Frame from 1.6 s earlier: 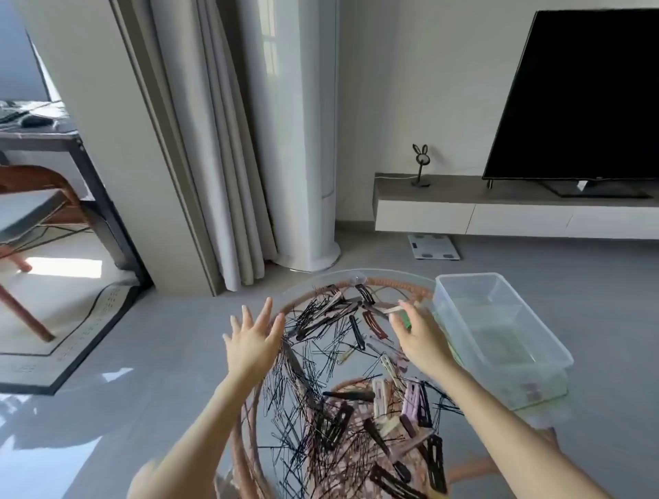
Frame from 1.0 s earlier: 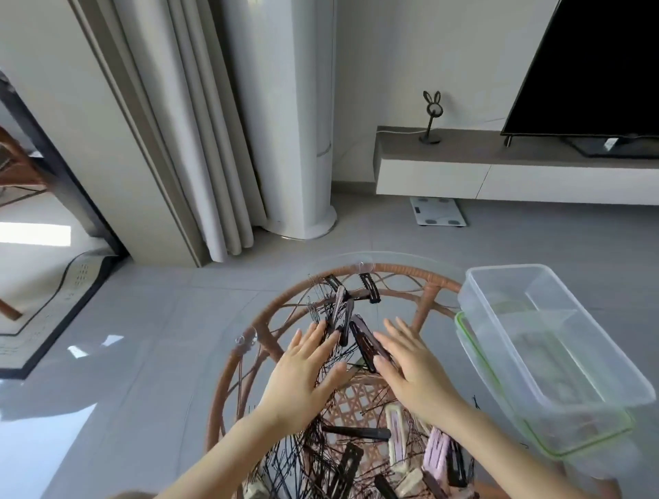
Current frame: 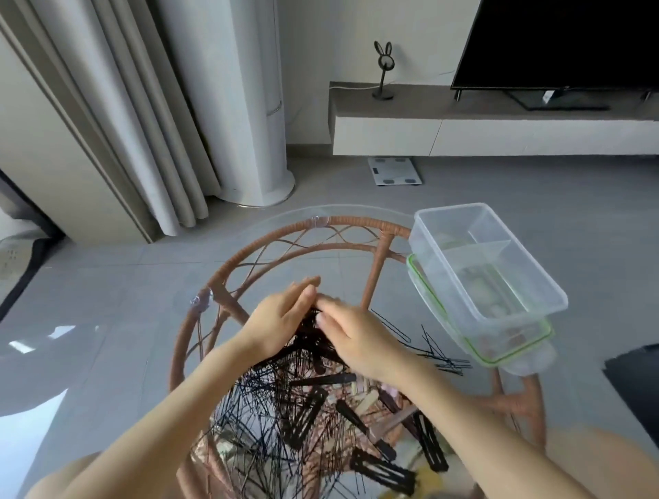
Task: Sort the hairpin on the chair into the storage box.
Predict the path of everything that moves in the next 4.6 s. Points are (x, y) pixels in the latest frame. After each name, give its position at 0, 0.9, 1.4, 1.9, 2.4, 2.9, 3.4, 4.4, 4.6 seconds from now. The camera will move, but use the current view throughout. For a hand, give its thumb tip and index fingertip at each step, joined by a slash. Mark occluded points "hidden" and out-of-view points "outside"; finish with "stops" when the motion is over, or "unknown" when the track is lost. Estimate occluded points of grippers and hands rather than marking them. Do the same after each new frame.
pile of black bobby pins: (278, 406) (320, 444) (308, 420) (311, 398) (319, 422) stops
green hair clip: (363, 303) (354, 317) (359, 310) stops
pink hair clip: (380, 373) (332, 370) (342, 372) (341, 366) (351, 354) (351, 343) (351, 314) (473, 291) (473, 291)
left hand: (313, 288)/(320, 274) (291, 338)/(287, 323) outside/(385, 437) (355, 375)/(332, 335) (361, 354)/(338, 322) (329, 333)/(327, 331) (341, 300)/(356, 289) (430, 283)/(433, 272) (368, 377)/(360, 366)
right hand: (316, 311)/(304, 296) (354, 363)/(351, 332) outside/(409, 391) (336, 416)/(352, 344) (384, 426)/(374, 384) (383, 387)/(385, 387) (484, 303)/(497, 333) (477, 357)/(470, 319) (392, 451)/(385, 377)

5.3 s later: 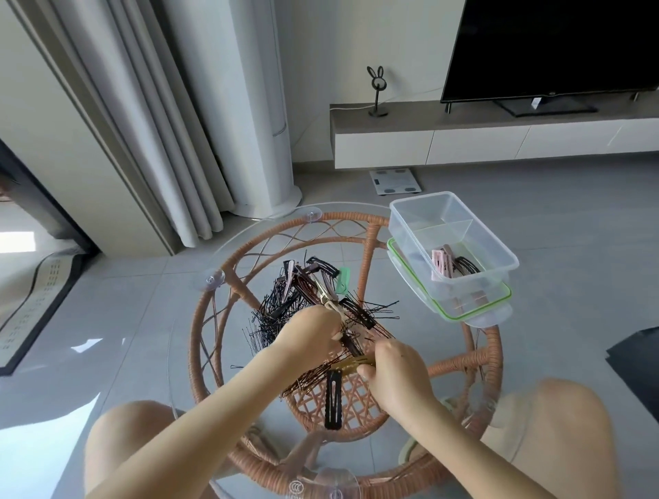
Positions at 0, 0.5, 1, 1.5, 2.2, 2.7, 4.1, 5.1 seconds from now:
mustard yellow hair clip: (353, 363) (362, 324) (363, 317) (374, 304) (474, 263) stops
long black rectangular hair clip: (334, 399) (334, 399) (334, 399) (334, 399) (334, 399) (337, 385) (328, 312) (458, 270)
long dark brown hair clip: (351, 346) (351, 346) (351, 346) (351, 346) (365, 365) (352, 304) (391, 274) hidden
left hand: (341, 337)/(334, 327) (341, 306)/(340, 299) (320, 258)/(324, 225) (346, 268)/(339, 265) (363, 337)/(329, 347) (319, 381)/(321, 389) (328, 313)/(327, 315) (347, 249)/(342, 248)
right hand: (360, 351)/(371, 345) (365, 322)/(357, 296) (357, 302)/(353, 298) (385, 286)/(375, 279) (356, 374)/(382, 367) (365, 308)/(358, 300) (422, 260)/(416, 261) (397, 302)/(397, 284)

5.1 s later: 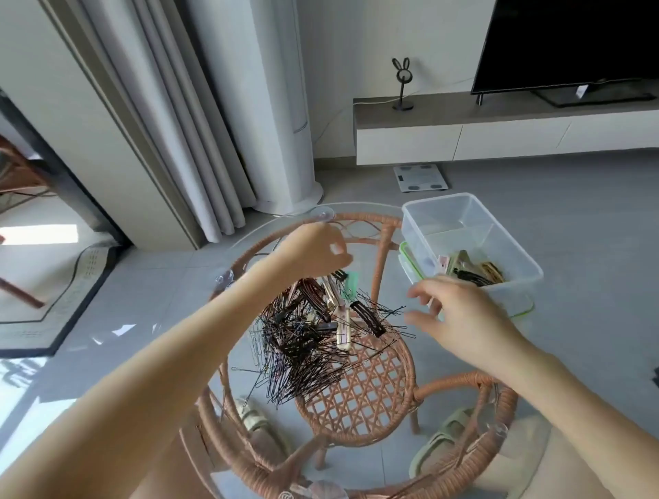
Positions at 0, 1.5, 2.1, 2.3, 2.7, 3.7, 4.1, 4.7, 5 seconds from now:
black snap clip: (368, 318) (368, 318) (368, 318) (368, 318) (368, 318) (362, 316) (347, 320) (346, 302) (346, 293)
small bunch of black bobby pins: hidden (268, 309) (354, 195) (402, 182) (440, 185) (443, 229) stops
few black bobby pins: hidden (342, 285) (425, 179) (451, 196) (437, 231) hidden hidden hidden hidden
left hand: (351, 255)/(348, 253) (280, 301)/(273, 296) (355, 192)/(352, 191) (398, 179)/(394, 177) (438, 185)/(434, 186) (343, 316)/(340, 284) (344, 322)/(337, 294) (316, 285)/(317, 260) (310, 282)/(309, 273)
right hand: (401, 314)/(403, 294) (342, 291)/(341, 286) (433, 181)/(432, 178) (452, 192)/(451, 190) (462, 213)/(455, 209) (340, 324)/(358, 291) (340, 314)/(347, 313) (315, 293)/(339, 292) (332, 293)/(345, 296)

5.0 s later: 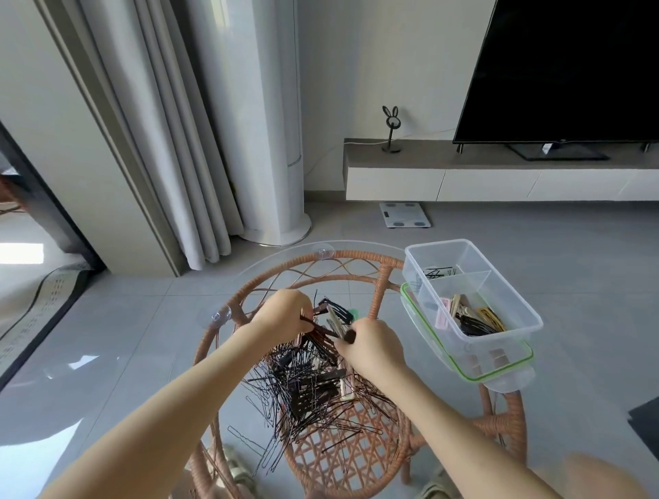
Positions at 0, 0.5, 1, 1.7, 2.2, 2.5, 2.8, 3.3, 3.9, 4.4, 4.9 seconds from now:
green hair clip: (353, 315) (353, 315) (353, 315) (353, 315) (353, 315) (353, 315) (353, 315) (353, 315) (353, 315) (345, 335) (406, 303)
black open-frame snap clip: (338, 310) (338, 310) (338, 310) (338, 310) (338, 310) (338, 310) (336, 310) (334, 311) (332, 312) (347, 292) (425, 265)
black snap clip: (349, 335) (388, 320) (512, 292) hidden hidden hidden hidden hidden hidden hidden hidden
left hand: (313, 323)/(311, 313) (315, 290)/(313, 288) (443, 281)/(433, 288) (294, 314)/(278, 308) (308, 317)/(301, 316) (303, 324)/(298, 330) (307, 312)/(305, 311) (449, 288)/(451, 291) (316, 313)/(298, 309) (306, 317)/(303, 310) (328, 287)/(329, 285)
right hand: (336, 336)/(349, 339) (361, 325)/(369, 335) (495, 300)/(509, 300) (338, 348)/(349, 347) (309, 337)/(319, 347) (313, 344)/(323, 337) (327, 318)/(335, 315) (472, 280)/(482, 290) (323, 316)/(350, 321) (341, 309)/(362, 322) (412, 283)/(428, 303)

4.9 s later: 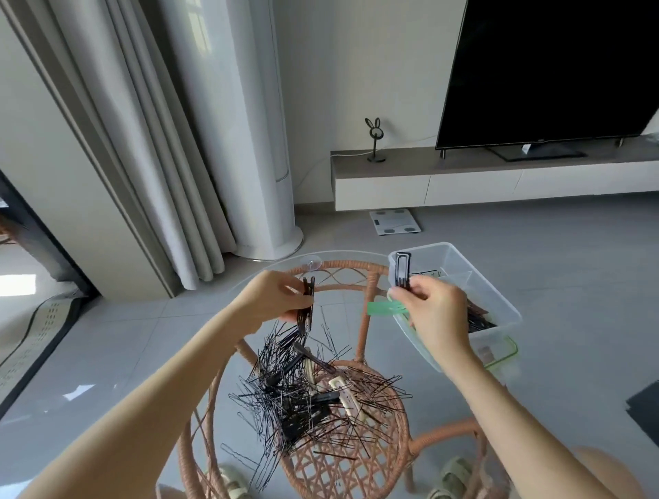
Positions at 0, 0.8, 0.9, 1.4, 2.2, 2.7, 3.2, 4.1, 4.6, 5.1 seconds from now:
green hair clip: (385, 308) (459, 323) (466, 324) stops
cream rectangular hair clip: (345, 397) (345, 397) (345, 397) (349, 377) (355, 345) (332, 328) hidden hidden hidden hidden
slim black hair clip: hidden hidden hidden hidden hidden hidden hidden (289, 348) (311, 314) hidden
brown and beige hair clips: (314, 360) (314, 360) (314, 360) (314, 360) (314, 360) (314, 360) (314, 360) (323, 359) (365, 306) hidden
left hand: (310, 298)/(312, 296) (361, 284)/(382, 282) (316, 300)/(342, 303) (333, 400)/(331, 379) (326, 369)/(329, 347) (327, 329)/(324, 314) (286, 326)/(293, 318) (283, 351)/(288, 344) (311, 302)/(310, 297) (422, 288)/(421, 279)
right hand: (391, 288)/(407, 306) (421, 303)/(418, 305) (367, 358)/(373, 346) (333, 398)/(346, 384) (363, 348)/(353, 344) (341, 338)/(331, 334) (413, 304)/(416, 296) (312, 346)/(319, 350) (364, 294)/(361, 295) (472, 284)/(485, 276)

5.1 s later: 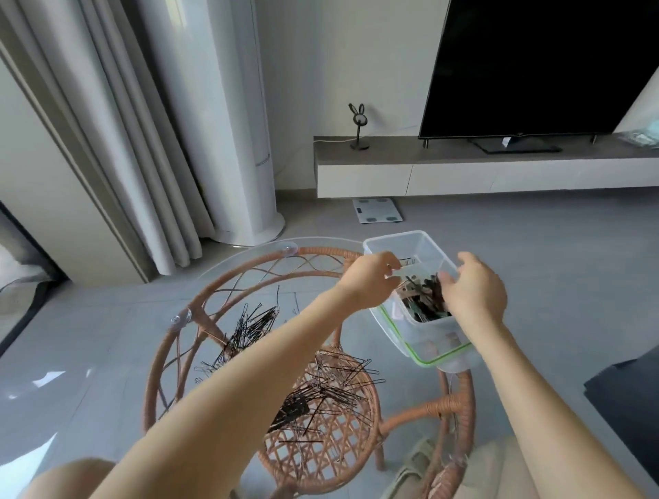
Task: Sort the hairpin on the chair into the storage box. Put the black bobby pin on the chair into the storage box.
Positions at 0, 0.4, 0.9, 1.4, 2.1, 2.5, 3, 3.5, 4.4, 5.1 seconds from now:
pile of black bobby pins: (293, 386) (293, 386) (293, 386) (293, 386) (253, 384) (249, 396) (260, 401) (254, 397) (263, 383) (263, 374)
large black hair clip: (289, 412) (282, 415) (284, 371) (408, 290) hidden hidden hidden hidden hidden hidden
left hand: (395, 275)/(395, 266) (276, 425)/(274, 402) (288, 367)/(281, 373) (262, 307)/(264, 306) (257, 304)/(250, 284) (261, 322)/(277, 318) (266, 357)/(255, 333) (278, 496)/(266, 374) (270, 420)/(247, 346) (249, 364)/(243, 370)
right hand: (445, 272)/(458, 264) (293, 424)/(291, 402) (288, 386)/(285, 362) (408, 293)/(410, 302) (268, 312)/(274, 290) (293, 348)/(280, 332) (314, 363)/(318, 340) (292, 486)/(313, 365) (289, 415)/(313, 349) (319, 354)/(317, 350)

